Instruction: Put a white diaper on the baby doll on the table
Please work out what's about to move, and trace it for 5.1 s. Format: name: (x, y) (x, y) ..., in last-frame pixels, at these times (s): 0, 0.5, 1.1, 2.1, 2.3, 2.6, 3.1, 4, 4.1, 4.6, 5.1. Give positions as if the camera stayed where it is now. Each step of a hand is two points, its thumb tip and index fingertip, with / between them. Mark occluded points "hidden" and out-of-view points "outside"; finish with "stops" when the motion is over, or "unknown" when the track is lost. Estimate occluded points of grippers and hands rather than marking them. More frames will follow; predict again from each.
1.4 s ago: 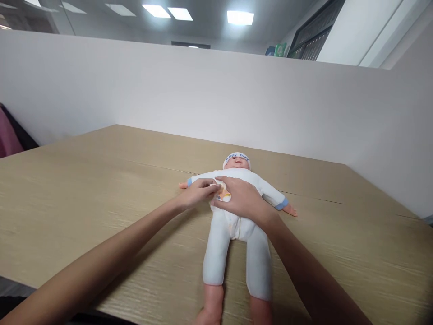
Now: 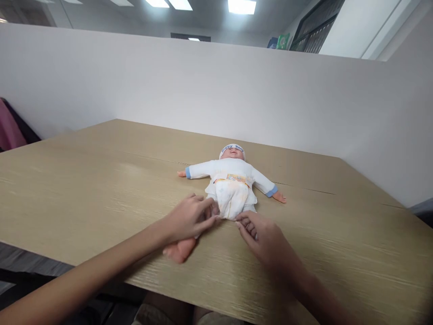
baby doll in white outfit: (231, 173) (231, 173) (231, 173) (231, 173) (231, 173) (231, 173) (232, 171) (256, 252) hidden hidden hidden
white diaper: (231, 196) (231, 193) (232, 193) (230, 196) (230, 196) (231, 194) (233, 196) (300, 304) outside outside outside
left hand: (221, 218)/(214, 215) (223, 209)/(217, 213) (222, 208)/(220, 210) (225, 206)/(221, 203) (223, 200)/(223, 197) (220, 199)/(219, 196) (208, 175)/(204, 160) (196, 256)/(174, 243) outside outside unknown
right hand: (240, 222)/(237, 224) (234, 218)/(231, 216) (236, 212)/(244, 206) (236, 212)/(238, 213) (237, 209)/(239, 213) (244, 211)/(242, 212) (256, 182)/(262, 171) (277, 214)/(267, 193) (294, 283)/(275, 246) outside outside

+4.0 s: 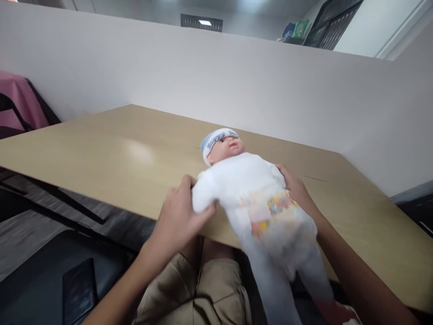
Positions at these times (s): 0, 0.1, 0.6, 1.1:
baby doll in white outfit: (254, 190) (256, 270) outside outside
white diaper: (279, 230) outside outside outside
left hand: (212, 200)/(197, 192) (195, 292)/(185, 270) outside outside
right hand: (271, 182)/(266, 168) (276, 218)/(267, 200) (235, 300)/(227, 283) outside

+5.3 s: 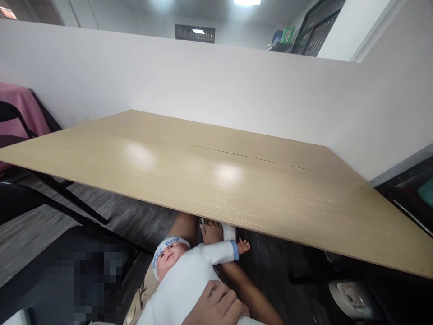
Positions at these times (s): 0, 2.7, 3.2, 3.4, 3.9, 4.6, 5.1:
baby doll in white outfit: (189, 289) (188, 290) (185, 298) (185, 306) (238, 254) (231, 182) (233, 162)
left hand: (241, 310)/(235, 307) outside/(242, 321) unknown

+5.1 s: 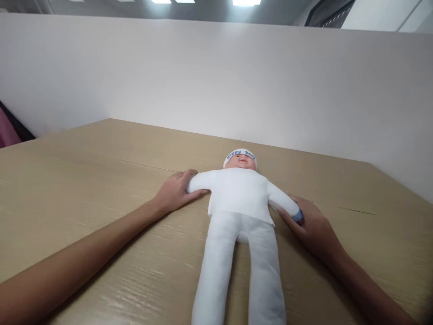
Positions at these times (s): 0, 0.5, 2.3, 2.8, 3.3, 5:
baby doll in white outfit: (240, 203) (241, 193) (241, 206) (241, 206) (241, 206) hidden
white diaper: hidden hidden hidden outside outside (230, 316)
left hand: (203, 191)/(195, 177) (193, 185)/(194, 173) unknown
right hand: (281, 209)/(282, 199) (286, 205)/(288, 190) unknown

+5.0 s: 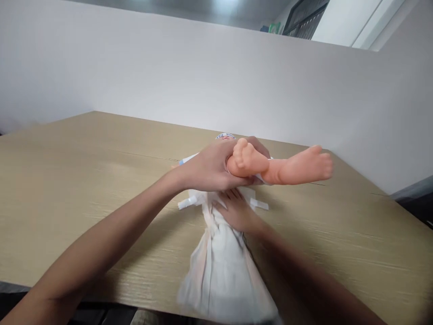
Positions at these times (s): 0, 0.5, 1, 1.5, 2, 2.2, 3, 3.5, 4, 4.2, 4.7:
baby doll in white outfit: hidden (227, 147) (229, 168) stops
white diaper: (223, 253) (225, 246) (228, 237) (228, 237) (224, 231) (224, 219) (226, 181) (228, 193) (228, 199) stops
left hand: (258, 181)/(265, 167) (251, 182)/(264, 166) (239, 226)/(248, 205) (177, 228)/(211, 223) (206, 247)/(208, 225) (204, 228)/(207, 222) (218, 161)/(218, 163) (217, 154)/(216, 153) (254, 193)/(248, 179) (252, 195)/(248, 178) (249, 194)/(247, 172)

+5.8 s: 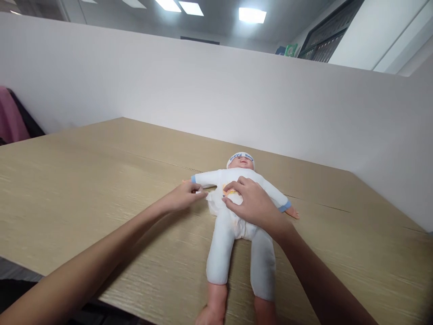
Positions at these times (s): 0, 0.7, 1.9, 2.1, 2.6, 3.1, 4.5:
white diaper: (234, 213) (240, 213) (243, 207) (244, 207) (242, 209) stops
left hand: (209, 192)/(195, 200) (229, 183)/(224, 186) (238, 229)/(224, 231) (237, 229)/(231, 226) (232, 224)/(221, 212) (238, 222)/(233, 220) (238, 220)/(237, 217)
right hand: (225, 197)/(225, 193) (236, 184)/(231, 174) (246, 236)/(245, 237) (246, 238)/(243, 233) (252, 227)/(260, 224) (248, 228)/(249, 233) (246, 228)/(249, 232)

